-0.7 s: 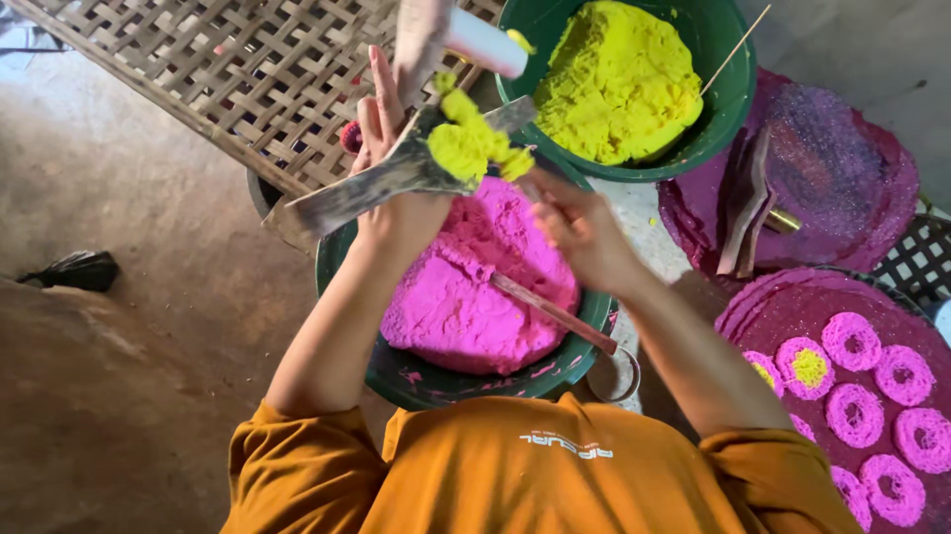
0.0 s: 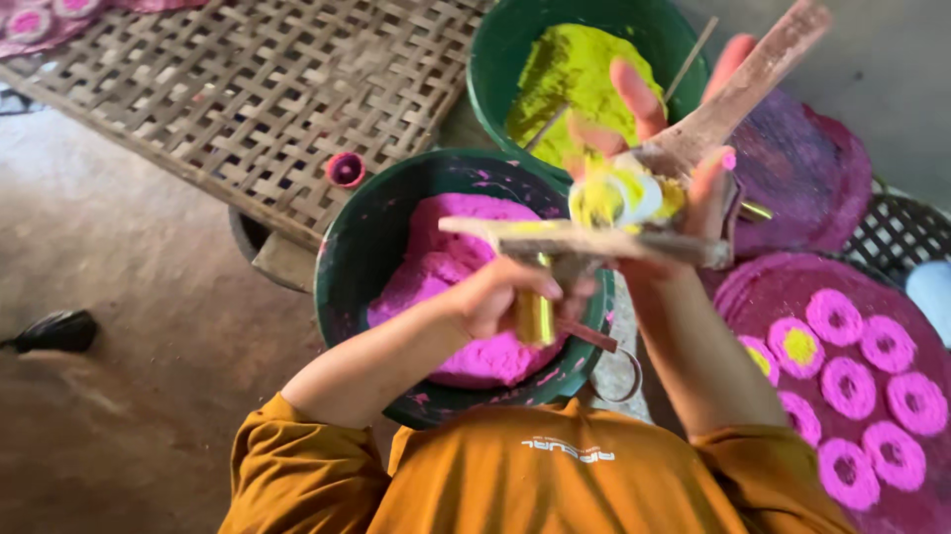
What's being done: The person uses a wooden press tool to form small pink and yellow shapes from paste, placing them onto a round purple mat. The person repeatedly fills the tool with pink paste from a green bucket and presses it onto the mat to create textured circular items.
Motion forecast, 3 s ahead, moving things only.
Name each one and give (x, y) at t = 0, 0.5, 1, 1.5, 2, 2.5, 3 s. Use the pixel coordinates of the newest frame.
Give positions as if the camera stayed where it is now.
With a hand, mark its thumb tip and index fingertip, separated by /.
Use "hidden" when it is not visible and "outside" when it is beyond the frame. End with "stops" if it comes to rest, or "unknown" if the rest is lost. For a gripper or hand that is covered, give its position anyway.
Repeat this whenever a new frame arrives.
wooden press half with brass barrel: (572, 243) (624, 380) (853, 402) outside (900, 399) (949, 407) outside
wooden press half with white plunger: (684, 145) (812, 470) (946, 429) outside (950, 388) outside outside
round purple mat with pink rings: (844, 386) (844, 386) (844, 386) (844, 386) (844, 386) (844, 386) (834, 364)
left hand: (545, 288)/(583, 245) (654, 408)/(666, 359) (924, 504)/outside outside (849, 277)/(870, 292) (887, 289)/(912, 284) (739, 395)/(725, 351)
right hand: (724, 172)/(691, 80) (741, 463)/(804, 451) outside outside outside outside outside

